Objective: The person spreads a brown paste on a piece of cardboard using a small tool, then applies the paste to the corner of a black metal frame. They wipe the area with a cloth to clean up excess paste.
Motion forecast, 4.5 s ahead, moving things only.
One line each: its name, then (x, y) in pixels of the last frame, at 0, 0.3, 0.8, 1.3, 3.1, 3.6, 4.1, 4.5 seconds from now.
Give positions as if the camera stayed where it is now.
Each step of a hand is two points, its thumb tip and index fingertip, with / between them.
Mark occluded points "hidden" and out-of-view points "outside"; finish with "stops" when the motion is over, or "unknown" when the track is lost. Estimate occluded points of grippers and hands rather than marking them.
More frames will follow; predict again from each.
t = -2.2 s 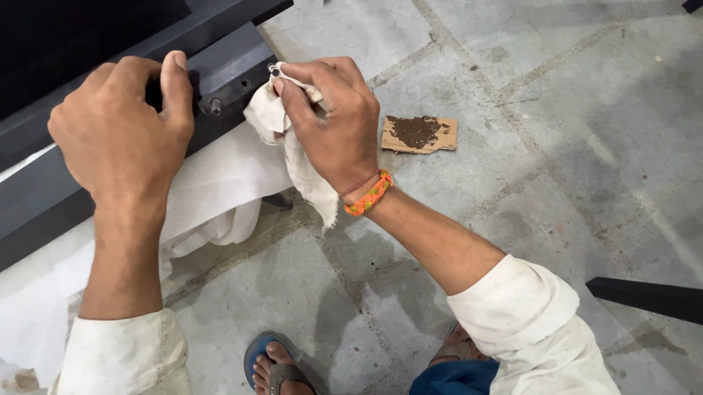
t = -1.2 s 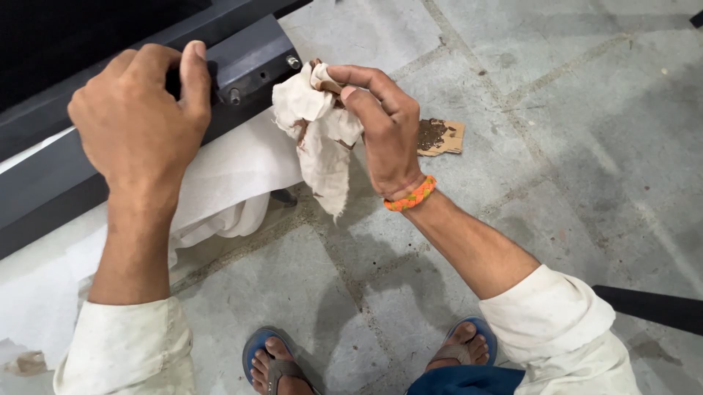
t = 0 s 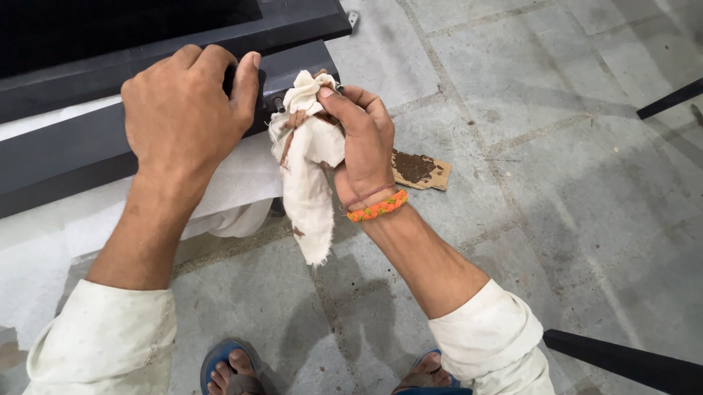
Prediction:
stained white cloth: (308, 159) (301, 159) (322, 158) (332, 131) hidden (399, 170) (415, 114) (394, 137)
black table leg with bolts: (110, 145) (112, 141) (107, 139) (110, 143) (144, 140) (113, 162) (140, 154) (141, 156)
left hand: (254, 55)/(226, 65) (245, 56)/(222, 68) (246, 55)/(222, 68) (249, 56)/(221, 69) (350, 78)/(332, 72) (351, 80)/(328, 86) (299, 69)/(270, 91) (297, 69)/(269, 89)
right hand: (329, 92)/(339, 87) (333, 92)/(343, 89) (364, 99)/(373, 95) (350, 93)/(353, 70) unknown

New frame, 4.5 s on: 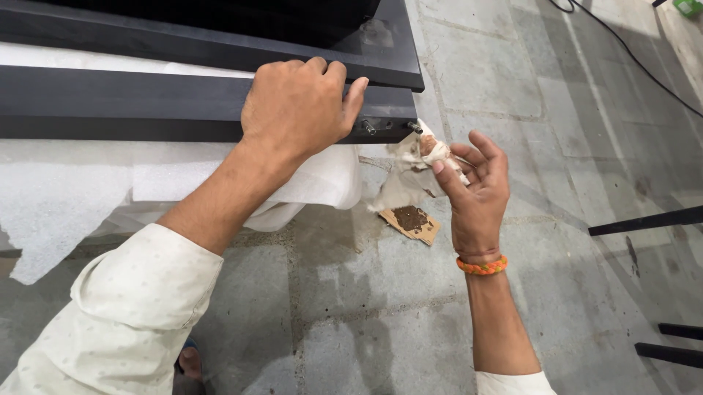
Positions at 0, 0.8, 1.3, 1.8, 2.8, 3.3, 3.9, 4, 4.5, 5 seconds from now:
stained white cloth: (415, 167) (371, 173) (375, 184) (382, 192) (407, 174) (389, 197) (381, 187) (379, 187) (433, 183) (431, 163)
black table leg with bolts: (187, 108) (205, 115) (222, 112) (220, 117) (203, 115) (217, 114) (217, 118) (219, 116) (237, 116) (249, 114)
left hand: (361, 82)/(326, 90) (363, 87)/(327, 97) (365, 87)/(330, 96) (363, 86)/(330, 92) (366, 87)/(331, 94) (367, 88)/(331, 93) (369, 91)/(336, 96) (370, 90)/(339, 92) (369, 79)/(343, 83) (377, 75)/(352, 81)
right hand: (442, 165)/(463, 141) (409, 129)/(397, 130) (411, 127)/(392, 128) (412, 133)/(391, 131) (424, 140)/(433, 134) (403, 165)/(414, 157) (412, 142)/(410, 139) (412, 143)/(409, 141) (467, 148)/(465, 149) (443, 139)/(456, 127)

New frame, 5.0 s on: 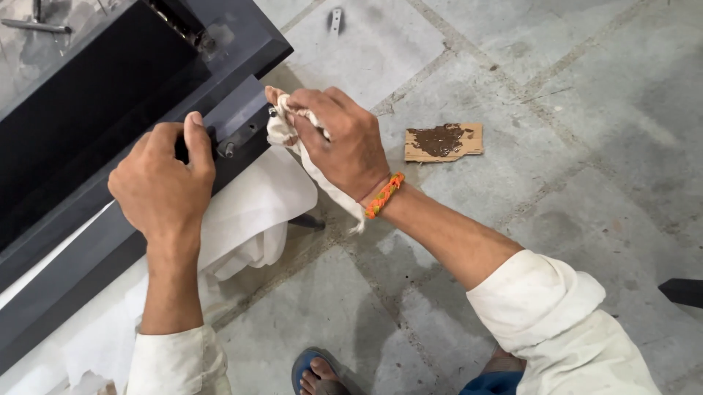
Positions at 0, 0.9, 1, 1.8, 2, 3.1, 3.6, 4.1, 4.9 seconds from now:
stained white cloth: (302, 148) (286, 187) (291, 188) (297, 171) (286, 170) (259, 200) (290, 149) (284, 183) (279, 186)
black table leg with bolts: (104, 244) (90, 252) (93, 251) (100, 246) (101, 247) (93, 237) (83, 241) (80, 246) (77, 247)
left hand: (191, 121)/(185, 139) (184, 126)/(179, 146) (184, 127)/(179, 147) (171, 135)/(169, 152) (164, 139)/(164, 154) (157, 140)/(155, 171) (155, 141)/(151, 170) (146, 142)/(146, 170) (145, 140)/(145, 166)
right hand: (296, 118)/(294, 99) (262, 133)/(279, 129) (264, 133)/(281, 130) (271, 112)/(271, 99) (262, 118)/(270, 111) (249, 144)/(254, 141) (282, 114)/(287, 96) (266, 133)/(256, 124) (264, 155)/(263, 145)

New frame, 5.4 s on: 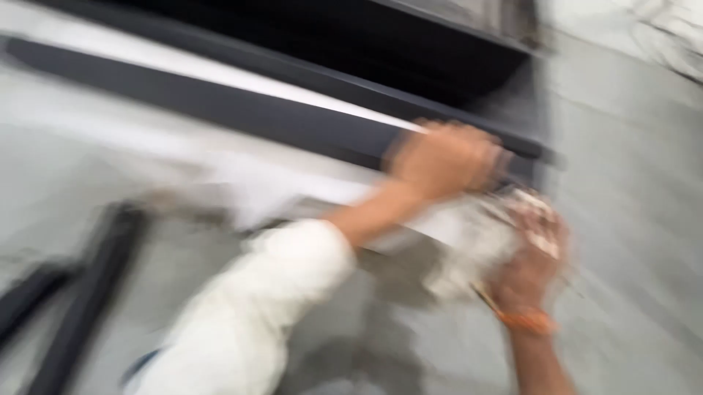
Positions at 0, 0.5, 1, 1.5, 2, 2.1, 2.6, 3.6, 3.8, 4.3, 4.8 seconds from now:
stained white cloth: (483, 241) (477, 245) (471, 249) (465, 252) (451, 263) (455, 265) (462, 250) (463, 259) (463, 258) (470, 259) (476, 259)
black table leg with bolts: (269, 115) (330, 115) (361, 133) (346, 137) (353, 138) (348, 136) (363, 143) (370, 148) stops
left hand: (494, 154)/(473, 153) (504, 186)/(487, 182) (541, 209)/(525, 200) (489, 155)/(462, 162) (486, 159)/(458, 162) (487, 159)/(459, 162) (490, 164)/(460, 168) stops
right hand: (468, 179)/(479, 171) (283, 104)/(271, 96) (372, 104)/(347, 102) (523, 211)/(501, 199) (502, 231)/(481, 218) (504, 237)/(484, 224) (520, 218)/(501, 210) (517, 226)/(503, 218) (516, 226)/(504, 219) (516, 229)/(503, 224) (518, 229)/(506, 233)

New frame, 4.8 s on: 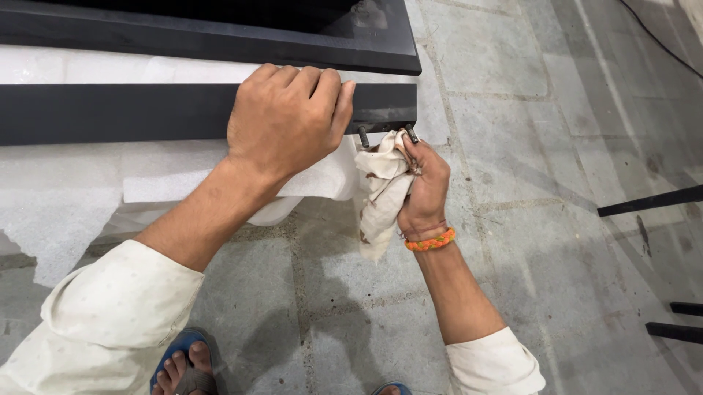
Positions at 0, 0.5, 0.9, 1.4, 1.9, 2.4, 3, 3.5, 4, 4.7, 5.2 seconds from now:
stained white cloth: (382, 187) (396, 185) (406, 177) (441, 149) (442, 135) (429, 129) (400, 135) (455, 133) (432, 171) (384, 198) (363, 190)
black table leg with bolts: (192, 112) (193, 111) (188, 111) (193, 113) (197, 112) (198, 110) (198, 112) (206, 110) (206, 109) (212, 110) (220, 108)
right hand: (413, 140)/(402, 149) (415, 140)/(404, 154) (417, 140)/(413, 141) (428, 134)/(442, 124) (427, 129)/(436, 117) (425, 124)/(432, 119) (398, 123)/(405, 118) (448, 116)/(463, 109) (420, 125)/(435, 115) (396, 151)/(392, 145) (414, 125)/(388, 125)

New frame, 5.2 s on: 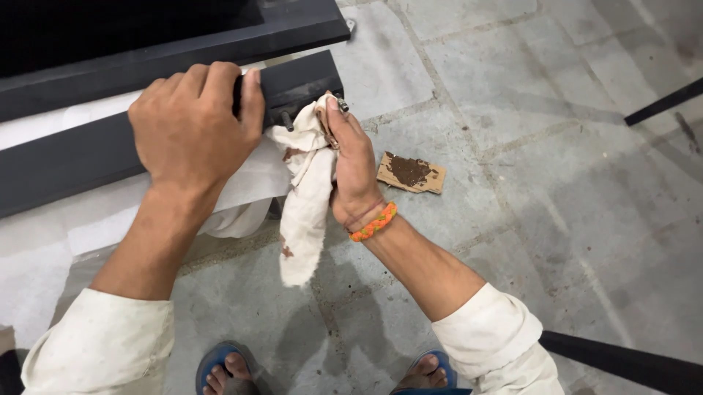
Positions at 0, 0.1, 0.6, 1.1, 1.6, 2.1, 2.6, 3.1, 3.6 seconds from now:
stained white cloth: (308, 181) (313, 184) (325, 181) (310, 173) (309, 173) (316, 184) (319, 177) (381, 206) (430, 211)
black table leg with bolts: (121, 148) (120, 146) (116, 149) (115, 150) (120, 152) (121, 151) (112, 158) outside outside
left hand: (244, 80)/(230, 89) (242, 82)/(231, 88) (242, 78)/(230, 88) (245, 78)/(231, 88) (243, 81)/(233, 90) (244, 79)/(234, 90) (255, 78)/(236, 88) (269, 114)/(237, 81) (182, 211)/(120, 128)
right hand: (338, 101)/(313, 109) (339, 104)/(316, 110) (356, 125)/(324, 127) (341, 108)/(325, 111) (341, 113)/(318, 109) (349, 129)/(328, 127) (343, 123)/(338, 117) (398, 153)/(388, 148) (444, 163)/(439, 163)

